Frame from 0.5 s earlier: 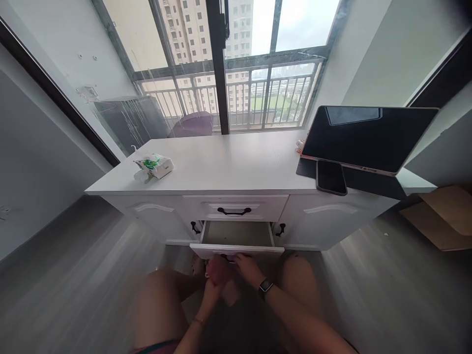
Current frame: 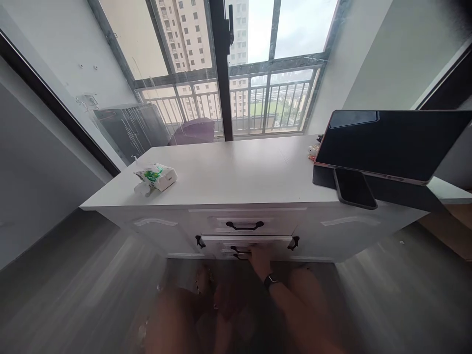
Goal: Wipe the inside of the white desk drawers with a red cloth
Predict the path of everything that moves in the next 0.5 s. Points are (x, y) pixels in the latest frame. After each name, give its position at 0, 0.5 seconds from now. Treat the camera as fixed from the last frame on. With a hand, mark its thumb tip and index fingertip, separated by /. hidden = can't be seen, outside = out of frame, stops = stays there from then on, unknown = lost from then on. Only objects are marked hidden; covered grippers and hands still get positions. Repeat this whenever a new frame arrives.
right hand: (246, 252)/(247, 251) (260, 298)/(254, 292)

